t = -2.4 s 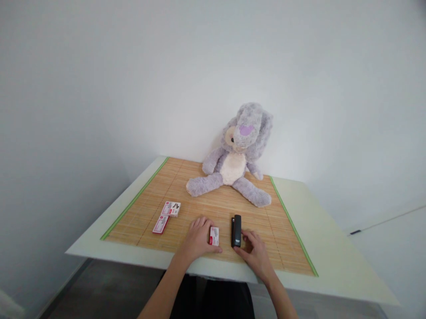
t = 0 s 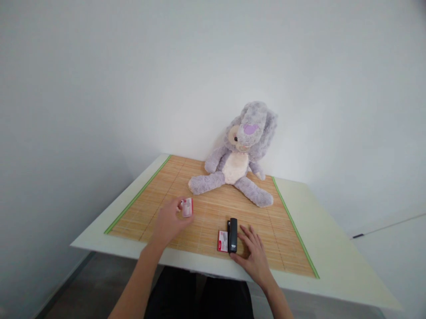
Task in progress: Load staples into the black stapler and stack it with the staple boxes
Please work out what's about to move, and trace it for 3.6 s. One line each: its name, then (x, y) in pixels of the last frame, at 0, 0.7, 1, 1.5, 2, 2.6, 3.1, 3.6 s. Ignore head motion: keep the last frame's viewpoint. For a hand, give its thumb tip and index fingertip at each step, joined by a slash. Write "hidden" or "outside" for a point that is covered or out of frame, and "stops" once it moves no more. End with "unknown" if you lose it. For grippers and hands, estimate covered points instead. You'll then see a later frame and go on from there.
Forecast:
red staple box with white label: (188, 207) (221, 240) (224, 240) (223, 240) (223, 240) hidden hidden hidden
red staple box with white label: (162, 221) (162, 221) (162, 221) (162, 221) (172, 224) (223, 240) stops
left hand: (192, 215)/(186, 201) (226, 258)/(225, 235) (228, 258)/(227, 236) (201, 238)/(198, 212) (174, 231)/(174, 215) (224, 252)/(222, 237) (229, 255)/(227, 225) (180, 203)/(179, 202)

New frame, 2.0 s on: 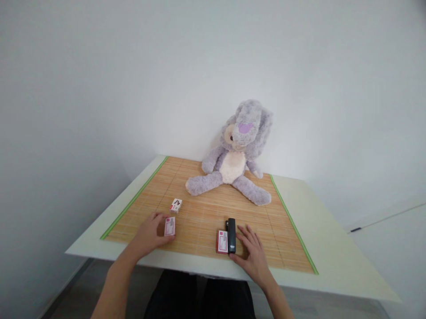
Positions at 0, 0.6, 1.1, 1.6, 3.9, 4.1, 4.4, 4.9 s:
black stapler: (231, 236) (231, 236) (231, 236) (231, 236) (265, 235) (274, 234) stops
red staple box with white label: (170, 227) (221, 240) (224, 240) (223, 240) (259, 240) (268, 239) stops
small white staple box: (176, 206) (176, 206) (176, 206) (177, 204) (254, 223) (263, 223) stops
left hand: (172, 234)/(172, 217) (223, 253)/(221, 238) (228, 255)/(225, 225) (178, 204)/(176, 204) (259, 240)/(261, 225) (271, 243)/(269, 224) (262, 237)/(263, 221) (266, 245)/(265, 223)
right hand: (233, 255)/(234, 237) (233, 255)/(235, 236) (233, 255)/(234, 236) (233, 255)/(234, 237) (260, 254)/(265, 237) (270, 253)/(274, 237) (273, 252)/(279, 234) unknown

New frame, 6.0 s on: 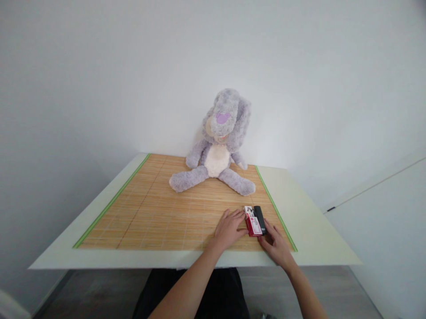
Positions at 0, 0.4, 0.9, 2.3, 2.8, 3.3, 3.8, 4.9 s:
left hand: (250, 232)/(251, 215) (237, 229)/(240, 215) (231, 228)/(235, 217) (205, 225)/(201, 207) unknown
right hand: (262, 238)/(262, 221) (262, 238)/(262, 222) (267, 236)/(269, 219) (211, 227)/(217, 210) stops

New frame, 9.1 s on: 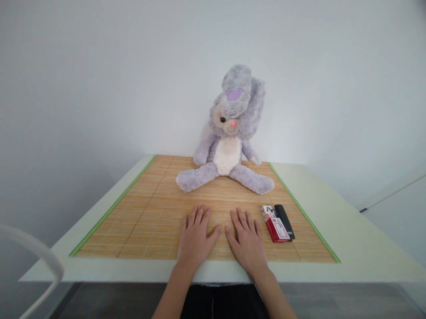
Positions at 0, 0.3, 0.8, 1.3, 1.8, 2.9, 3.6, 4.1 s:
black stapler: (284, 222) (284, 222) (284, 222) (284, 222) (284, 222) (251, 220) (239, 216) (245, 215)
red staple box with white label: (280, 229) (280, 229) (280, 229) (280, 229) (280, 229) (242, 224) (221, 224) (203, 221)
small white staple box: (268, 212) (268, 212) (268, 212) (268, 212) (268, 212) (240, 209) (220, 209) (220, 205)
left hand: (217, 228)/(212, 210) (218, 228)/(212, 210) (217, 228)/(212, 210) (217, 228)/(212, 210) (216, 227)/(212, 210) (244, 221)/(237, 209) (226, 233)/(216, 214) (208, 227)/(201, 223)
right hand: (230, 230)/(234, 212) (229, 231)/(233, 212) (229, 230)/(233, 212) (230, 230)/(233, 212) (229, 230)/(232, 212) (256, 223)/(253, 214) (239, 216)/(245, 204) (248, 216)/(255, 206)

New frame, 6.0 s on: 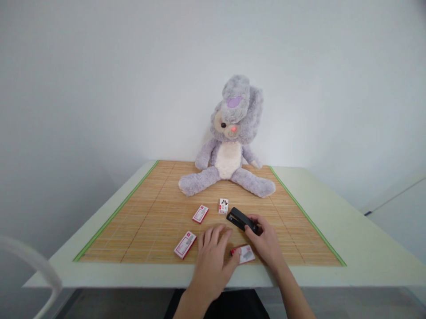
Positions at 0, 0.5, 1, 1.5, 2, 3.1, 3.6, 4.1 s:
black stapler: (244, 222) (231, 225) (228, 224) (244, 224) stops
red and white staple box with gray picture: (244, 254) (241, 253) (241, 253) (241, 253) (241, 253) (241, 253) (239, 254) (233, 250)
left hand: (237, 250)/(236, 232) (233, 253)/(227, 230) (233, 251)/(227, 229) (232, 249)/(227, 228) (233, 248)/(228, 228) (238, 266)/(234, 252) (231, 267)/(230, 248) (222, 260)/(226, 249)
right hand: (248, 227)/(247, 219) (235, 229)/(232, 219) (229, 220)/(226, 212) (274, 221)/(271, 212) (273, 226)/(271, 208) (257, 248)/(252, 255) (253, 248)/(253, 264) (247, 244)/(252, 262)

